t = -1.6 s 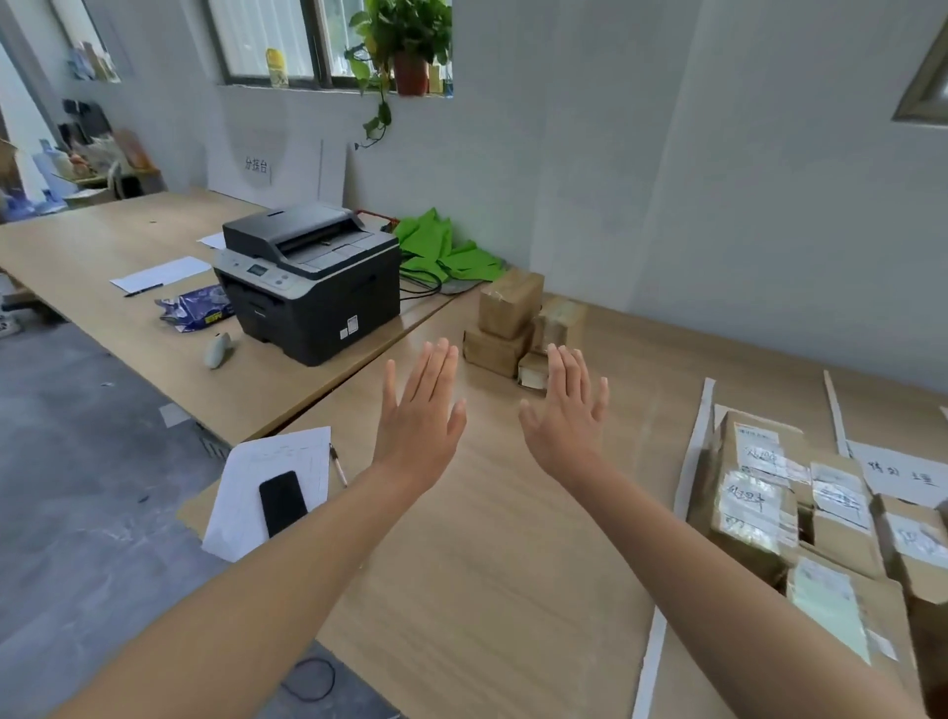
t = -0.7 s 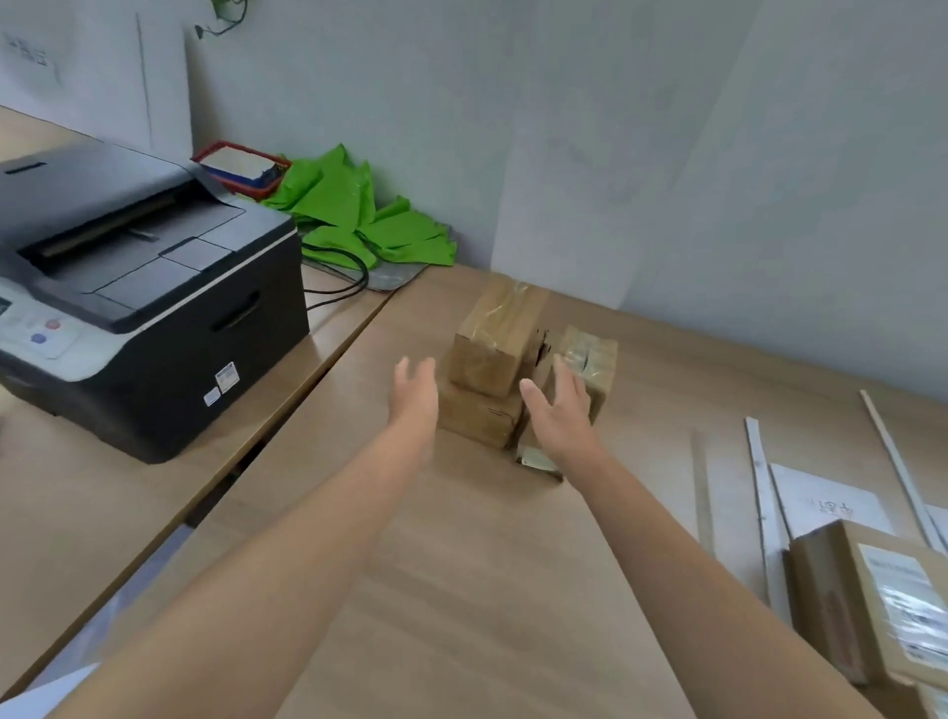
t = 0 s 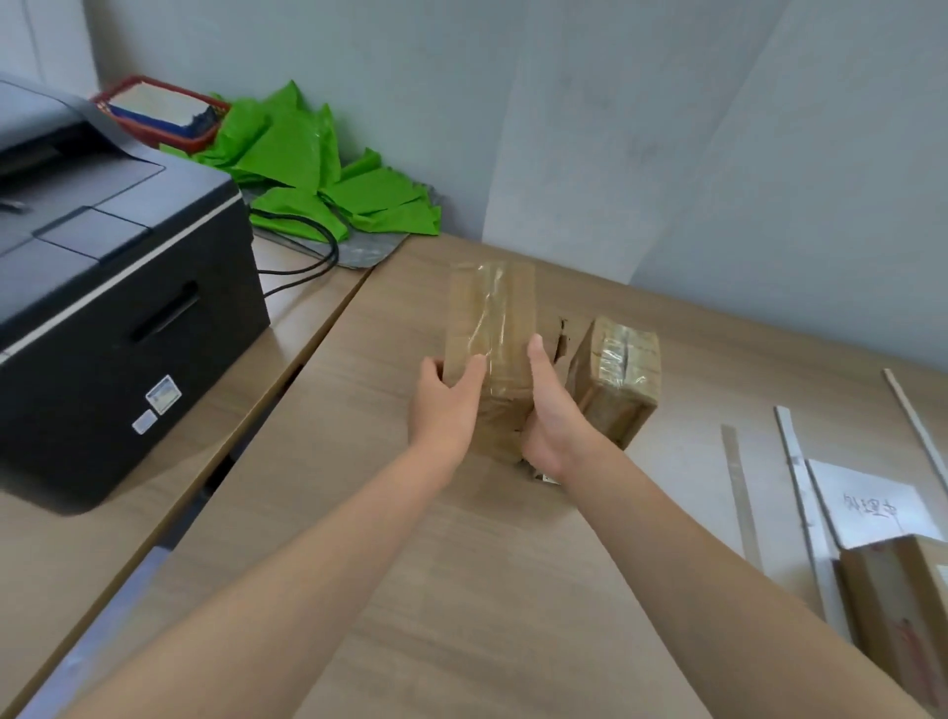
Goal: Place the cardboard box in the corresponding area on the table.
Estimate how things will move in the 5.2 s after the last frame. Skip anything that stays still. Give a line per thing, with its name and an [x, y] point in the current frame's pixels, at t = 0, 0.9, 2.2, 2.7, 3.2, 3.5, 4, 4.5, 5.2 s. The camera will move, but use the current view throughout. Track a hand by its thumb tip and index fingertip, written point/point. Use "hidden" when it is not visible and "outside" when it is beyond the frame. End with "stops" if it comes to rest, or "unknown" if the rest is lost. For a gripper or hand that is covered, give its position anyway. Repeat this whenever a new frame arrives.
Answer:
taped cardboard box with white note: [490, 334] outside hidden hidden hidden hidden hidden hidden hidden
left hand: [478, 356]/[468, 368] outside unknown
right hand: [531, 327]/[500, 349] outside unknown

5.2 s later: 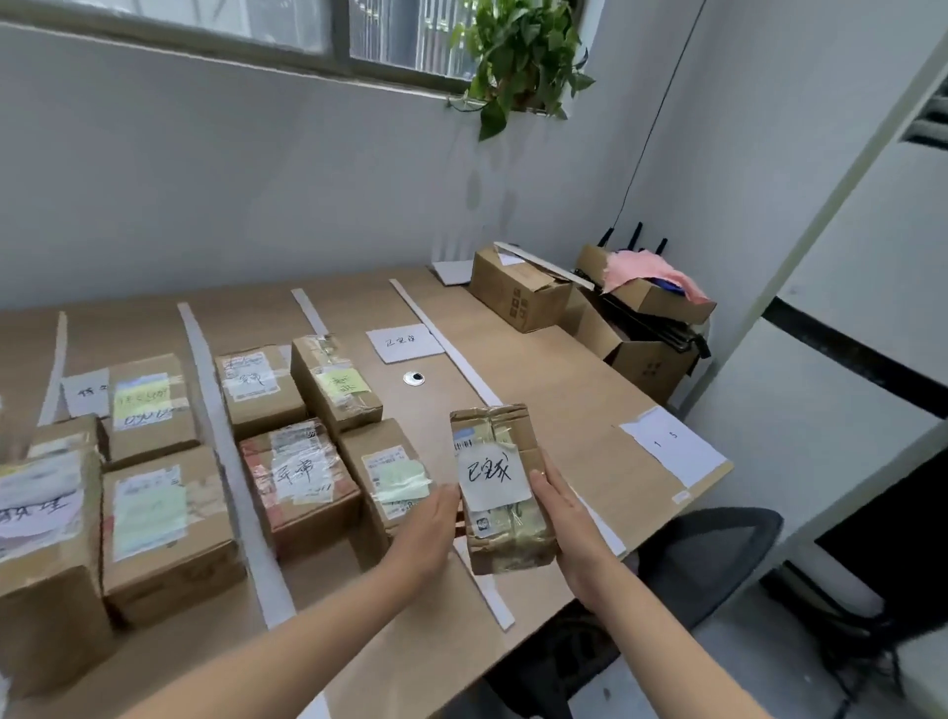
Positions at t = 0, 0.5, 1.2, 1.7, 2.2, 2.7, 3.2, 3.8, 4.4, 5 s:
taped cardboard box with white note: [501, 488] [469, 440] [399, 375] [397, 358] stops
left hand: [454, 480]/[481, 493] [456, 436]/[468, 442] [388, 382]/[391, 376] [378, 354]/[381, 354] [76, 186]/[54, 156] unknown
right hand: [528, 473]/[527, 445] [484, 420]/[479, 421] [412, 356]/[407, 353] [416, 324]/[409, 323] [147, 174]/[149, 119] unknown

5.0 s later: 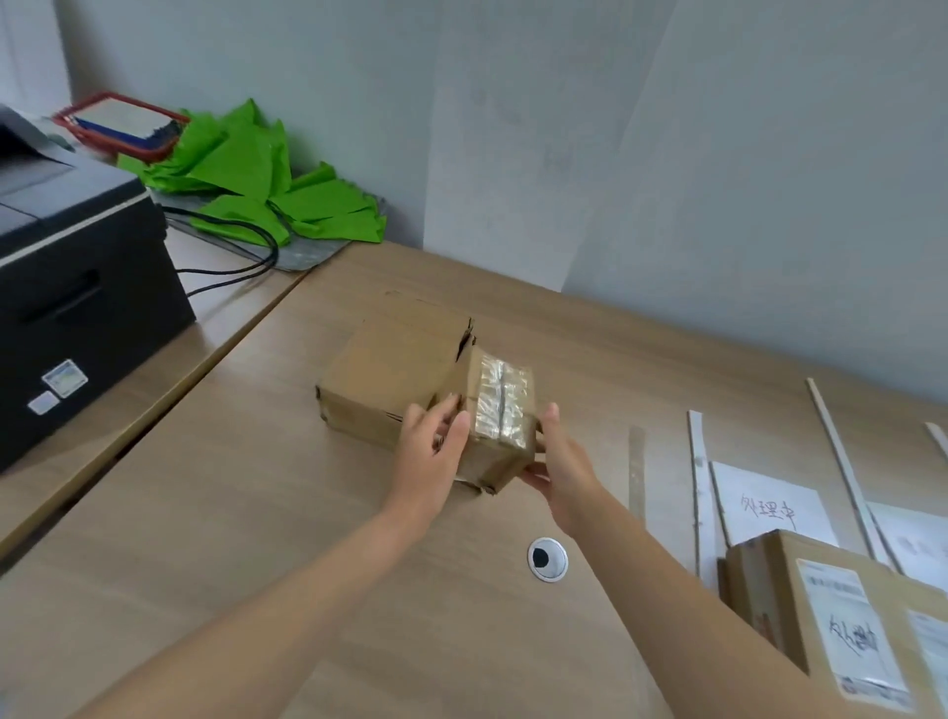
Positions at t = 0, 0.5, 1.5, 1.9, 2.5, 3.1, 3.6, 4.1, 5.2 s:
small tape-wrapped cardboard box: [493, 417] [524, 535] outside outside outside outside hidden hidden outside
left hand: [463, 413]/[457, 394] [513, 570]/[470, 529] outside outside unknown
right hand: [542, 411]/[512, 424] [570, 576]/[555, 539] outside outside unknown

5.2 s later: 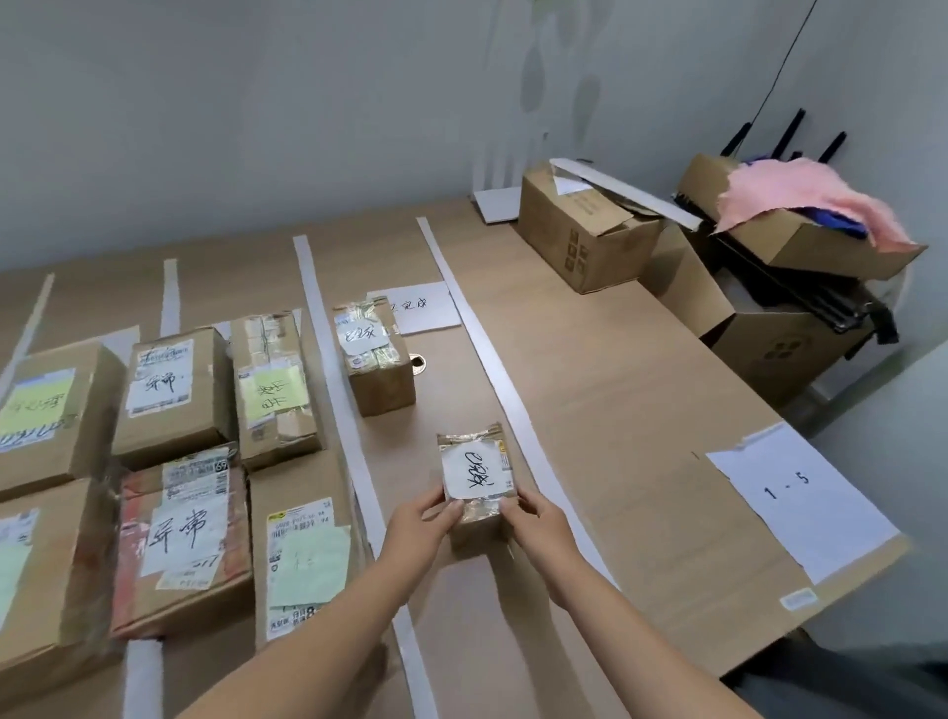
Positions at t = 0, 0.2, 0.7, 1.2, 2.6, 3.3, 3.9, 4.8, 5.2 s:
small tape-wrapped cardboard box: [477, 482] [473, 434] [452, 355] [443, 328] hidden hidden hidden hidden hidden
left hand: [459, 509]/[466, 490] [469, 444]/[477, 454] [446, 354]/[448, 370] [443, 331]/[442, 344] unknown
right hand: [503, 504]/[492, 484] [502, 445]/[495, 432] [476, 358]/[473, 350] [456, 326]/[465, 313] unknown

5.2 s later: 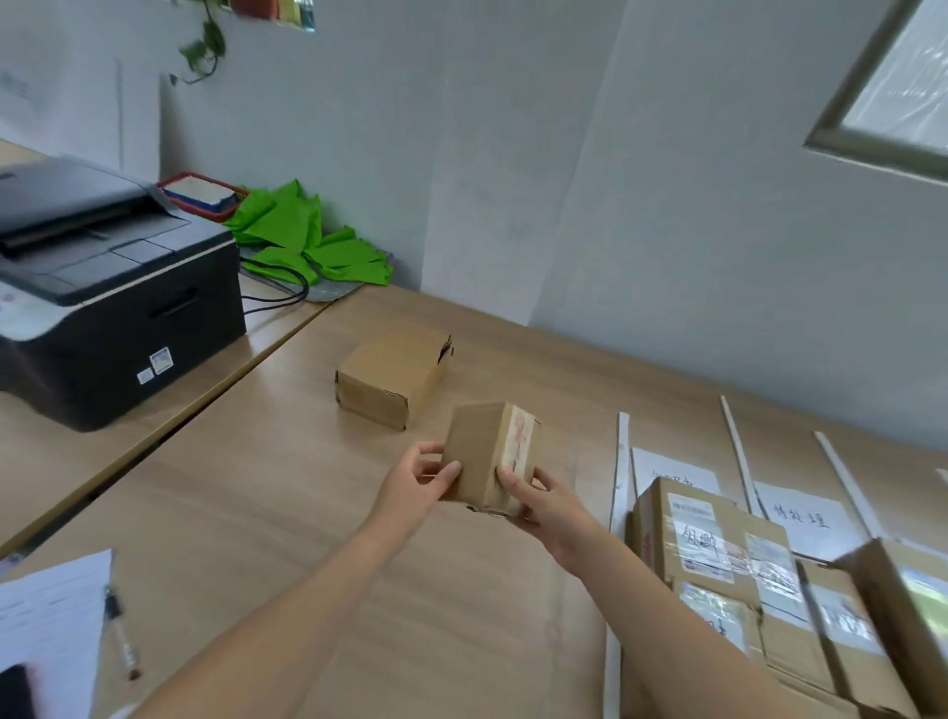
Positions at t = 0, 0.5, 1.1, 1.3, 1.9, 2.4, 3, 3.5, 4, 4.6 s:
small flat cardboard box with white label: [489, 457] [592, 528] outside outside hidden hidden outside outside outside outside
left hand: [458, 467]/[448, 454] [570, 600]/[534, 485] outside/[743, 631] outside/[820, 686] outside unknown
right hand: [496, 472]/[502, 468] [607, 584]/[615, 523] outside/[902, 664] outside unknown

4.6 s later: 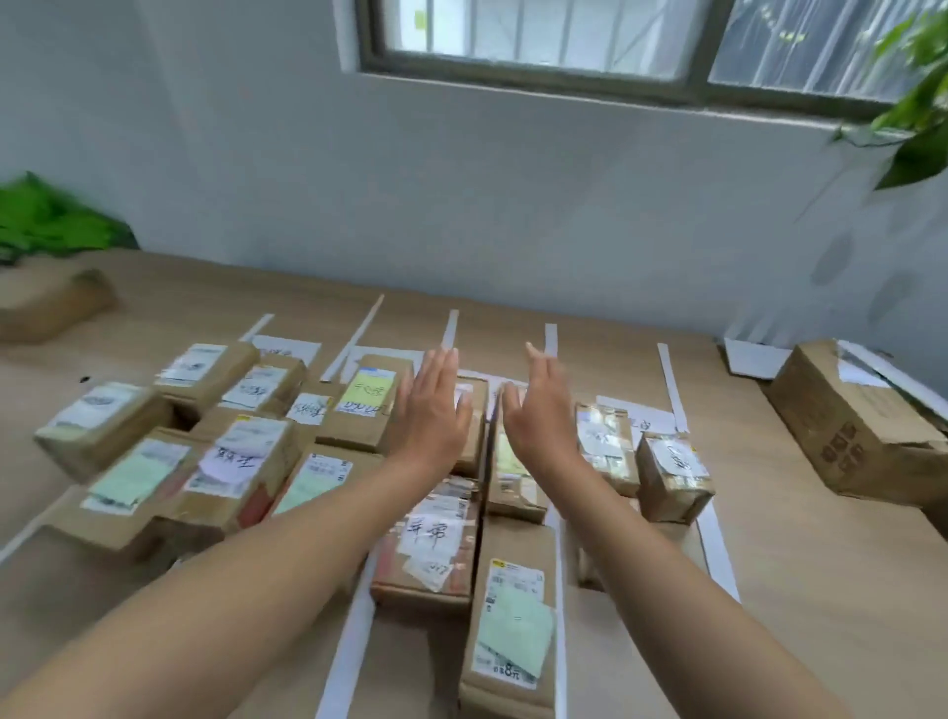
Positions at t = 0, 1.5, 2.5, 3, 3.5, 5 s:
larger cardboard box with torn corner: [53, 302] [53, 302] [53, 302] [43, 308] [1, 389] outside
left hand: [464, 387]/[452, 348] outside outside outside outside outside
right hand: [514, 385]/[530, 345] outside outside/[22, 305] [21, 307]/[22, 316] outside outside

